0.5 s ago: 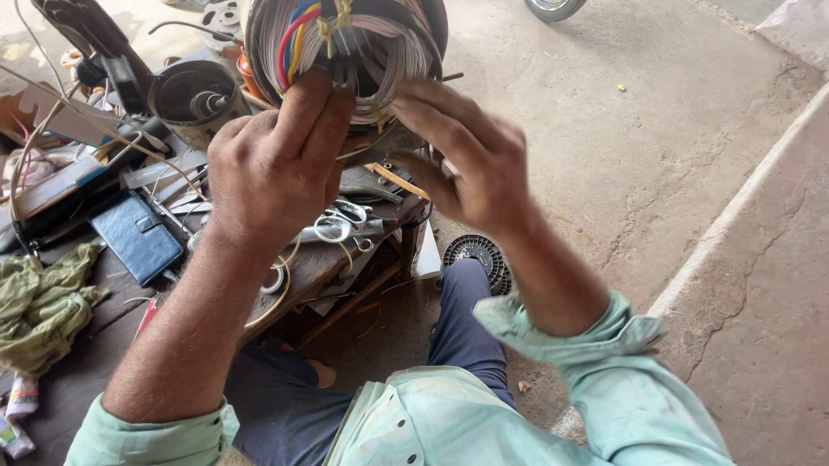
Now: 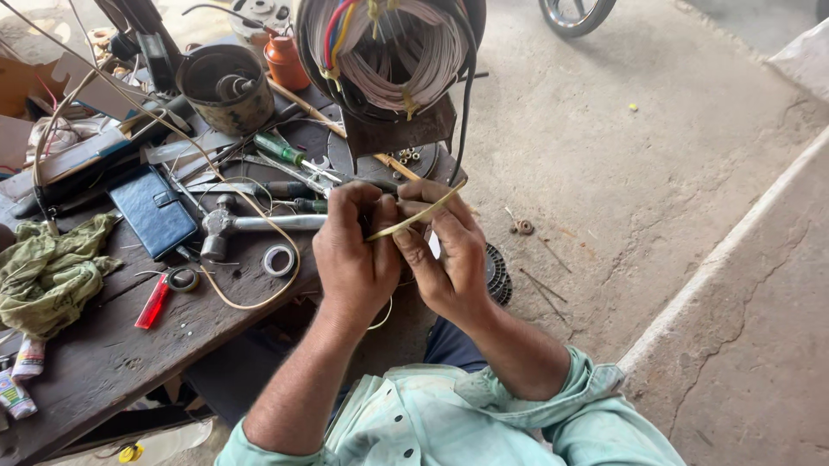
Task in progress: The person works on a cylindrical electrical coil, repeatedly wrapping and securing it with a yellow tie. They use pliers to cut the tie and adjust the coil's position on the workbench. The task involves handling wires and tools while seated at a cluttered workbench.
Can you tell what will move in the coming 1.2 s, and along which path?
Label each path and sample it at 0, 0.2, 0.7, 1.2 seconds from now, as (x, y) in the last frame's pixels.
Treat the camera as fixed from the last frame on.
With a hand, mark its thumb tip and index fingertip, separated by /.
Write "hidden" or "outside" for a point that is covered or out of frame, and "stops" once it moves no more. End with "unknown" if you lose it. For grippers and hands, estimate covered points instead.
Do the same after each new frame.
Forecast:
yellow tie: (417, 215) (406, 227) (311, 250) (299, 309)
left hand: (389, 202)/(372, 196) (421, 245)/(408, 227) (316, 256)/(317, 254) (302, 306)/(303, 299)
right hand: (399, 233)/(402, 204) (384, 256)/(382, 233) (324, 168)/(317, 153) (261, 124)/(257, 117)

